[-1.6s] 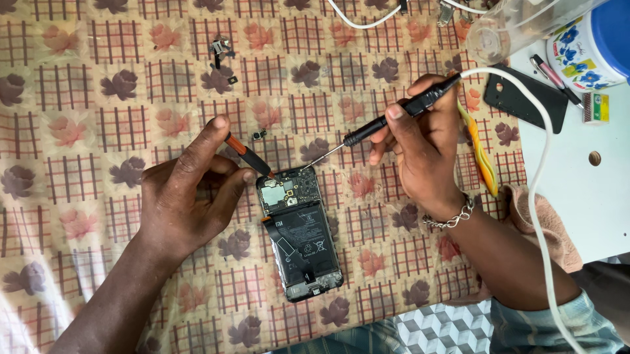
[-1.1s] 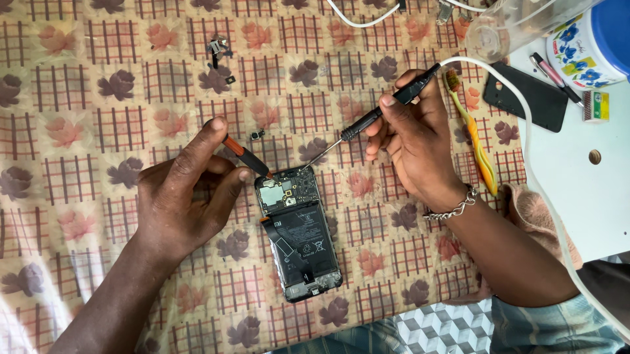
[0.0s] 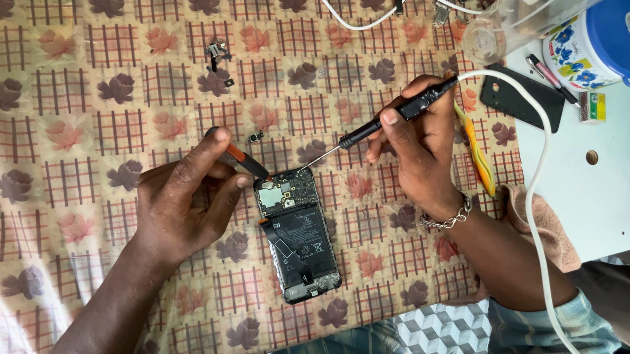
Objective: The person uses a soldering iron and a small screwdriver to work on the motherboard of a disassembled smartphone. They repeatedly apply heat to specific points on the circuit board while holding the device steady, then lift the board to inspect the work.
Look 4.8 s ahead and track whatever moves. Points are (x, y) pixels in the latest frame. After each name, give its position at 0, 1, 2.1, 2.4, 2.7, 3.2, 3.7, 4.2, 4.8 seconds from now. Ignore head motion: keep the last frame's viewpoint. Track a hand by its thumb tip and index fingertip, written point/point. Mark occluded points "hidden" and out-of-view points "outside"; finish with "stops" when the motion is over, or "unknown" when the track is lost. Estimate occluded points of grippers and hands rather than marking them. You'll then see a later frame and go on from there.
black soldering iron with white cord: (390, 118) (389, 141) (390, 132) (391, 131) (390, 122) (384, 112) (393, 113) (399, 134) (383, 144)
left hand: (243, 174)/(221, 127) (246, 173)/(218, 122) (244, 174)/(216, 121) (244, 174)/(215, 121) (243, 175)/(215, 122) (243, 174)/(215, 121) (243, 170)/(211, 116) (246, 176)/(210, 139) (261, 187)/(219, 145)
right hand: (391, 115)/(408, 98) (391, 148)/(408, 126) (393, 137)/(410, 119) (395, 134)/(411, 114) (396, 119)/(408, 107) (392, 103)/(404, 91) (406, 100)/(412, 94) (399, 129)/(412, 109) (375, 148)/(403, 96)

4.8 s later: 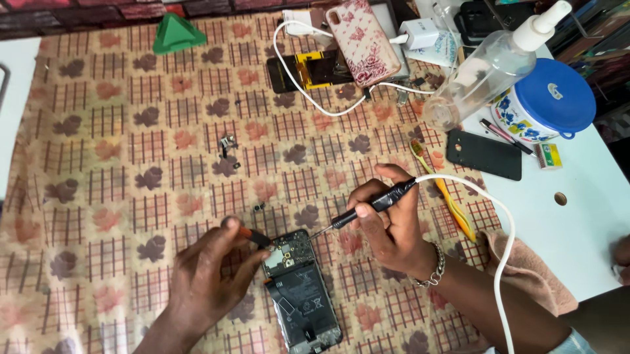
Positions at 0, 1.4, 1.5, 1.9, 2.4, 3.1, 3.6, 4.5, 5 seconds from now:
black soldering iron with white cord: (366, 207) (371, 217) (366, 220) (369, 215) (392, 177) (380, 188) (373, 194) (367, 194) (366, 194)
orange and black screwdriver: (252, 235) (249, 233) (251, 236) (248, 233) (212, 212) (241, 228) (249, 230) stops
left hand: (268, 251)/(233, 219) (261, 250)/(223, 218) (267, 254)/(231, 216) (265, 246)/(223, 215) (229, 234)/(166, 179) (256, 246)/(208, 197) (260, 248)/(224, 206) (262, 246)/(229, 205) (265, 249)/(232, 212)
right hand: (360, 211)/(377, 169) (362, 211)/(379, 175) (356, 212)/(373, 175) (362, 207)/(378, 175) (411, 158)/(407, 140) (387, 177)/(394, 151) (375, 187)/(383, 160) (366, 189)/(376, 163) (366, 189)/(376, 163)

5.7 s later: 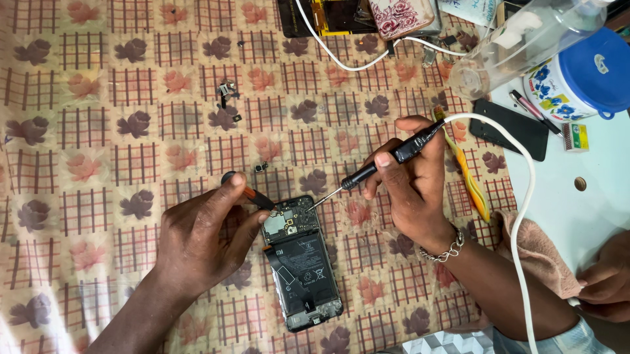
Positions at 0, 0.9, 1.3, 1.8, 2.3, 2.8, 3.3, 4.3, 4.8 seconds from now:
left hand: (265, 217)/(238, 172) (265, 216)/(237, 168) (265, 219)/(235, 170) (262, 215)/(233, 178) (245, 206)/(233, 177) (240, 204)/(230, 180) (247, 204)/(227, 168) (258, 216)/(233, 172) (256, 210)/(230, 167)
right hand: (383, 158)/(397, 126) (386, 156)/(399, 124) (385, 156)/(397, 124) (388, 155)/(399, 125) (399, 151)/(403, 116) (418, 148)/(403, 117) (413, 153)/(404, 124) (400, 164)/(399, 129) (399, 164)/(396, 129)

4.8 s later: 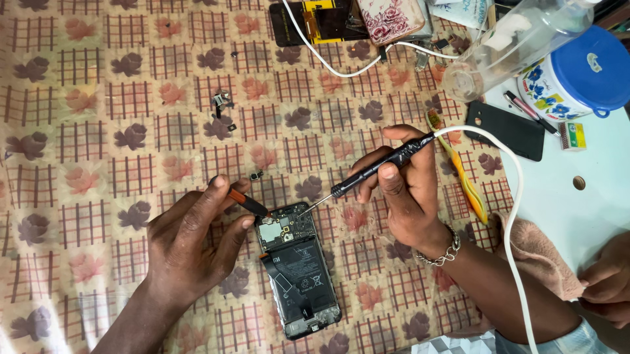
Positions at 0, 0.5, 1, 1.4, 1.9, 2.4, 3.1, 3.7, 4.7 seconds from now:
black soldering iron with white cord: (373, 169) (373, 169) (375, 173) (376, 173) (377, 171) (377, 172) (375, 171) (367, 184) (327, 225)
right hand: (391, 168)/(388, 133) (388, 168)/(388, 131) (387, 178)/(389, 139) (388, 177)/(389, 143) (393, 172)/(391, 141) (392, 173)/(390, 144) (390, 174)/(389, 156) (383, 153)/(368, 155) (336, 242)/(310, 210)

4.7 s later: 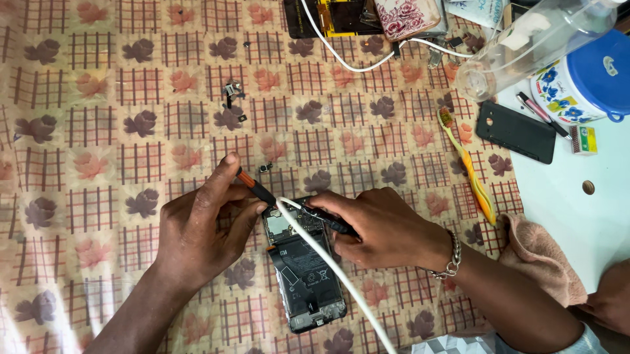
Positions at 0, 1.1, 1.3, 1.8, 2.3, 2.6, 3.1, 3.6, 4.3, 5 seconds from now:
black soldering iron with white cord: (333, 222) (324, 236) (328, 231) (324, 230) (370, 187) (379, 164) (381, 160) (378, 157) (369, 165) (374, 158)
left hand: (260, 207)/(232, 156) (264, 211)/(235, 157) (264, 211)/(234, 157) (263, 212)/(233, 156) (263, 211)/(235, 158) (264, 211)/(237, 158) (263, 212)/(236, 158) (270, 219)/(234, 156) (271, 220)/(235, 159) (266, 218)/(232, 162)
right hand: (342, 240)/(316, 206) (327, 249)/(313, 221) (327, 237)/(316, 213) (332, 238)/(317, 220) (356, 186)/(355, 184) (393, 149)/(384, 148) (386, 151)/(385, 143) (381, 144)/(381, 146) (371, 151)/(370, 149) (382, 143)/(378, 147)

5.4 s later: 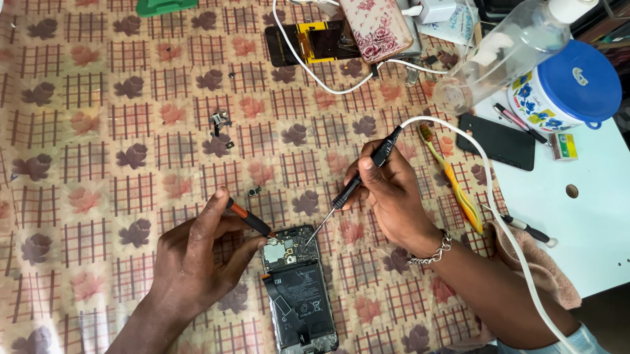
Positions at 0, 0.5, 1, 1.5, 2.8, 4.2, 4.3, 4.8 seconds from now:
black soldering iron with white cord: (359, 178) (356, 177) (353, 182) (350, 183) (366, 170) (370, 188) (371, 193) (370, 213)
left hand: (259, 243)/(222, 190) (259, 243)/(223, 189) (258, 242)/(223, 189) (258, 241)/(224, 188) (239, 230)/(220, 198) (249, 244)/(216, 195) (250, 244)/(217, 197) (254, 245)/(221, 197)
right hand: (368, 162)/(363, 165) (366, 166)/(361, 163) (359, 171)/(356, 166) (359, 176)/(356, 166) (382, 155)/(371, 151) (377, 179)/(378, 161) (373, 188)/(376, 167) (365, 219)/(369, 190)

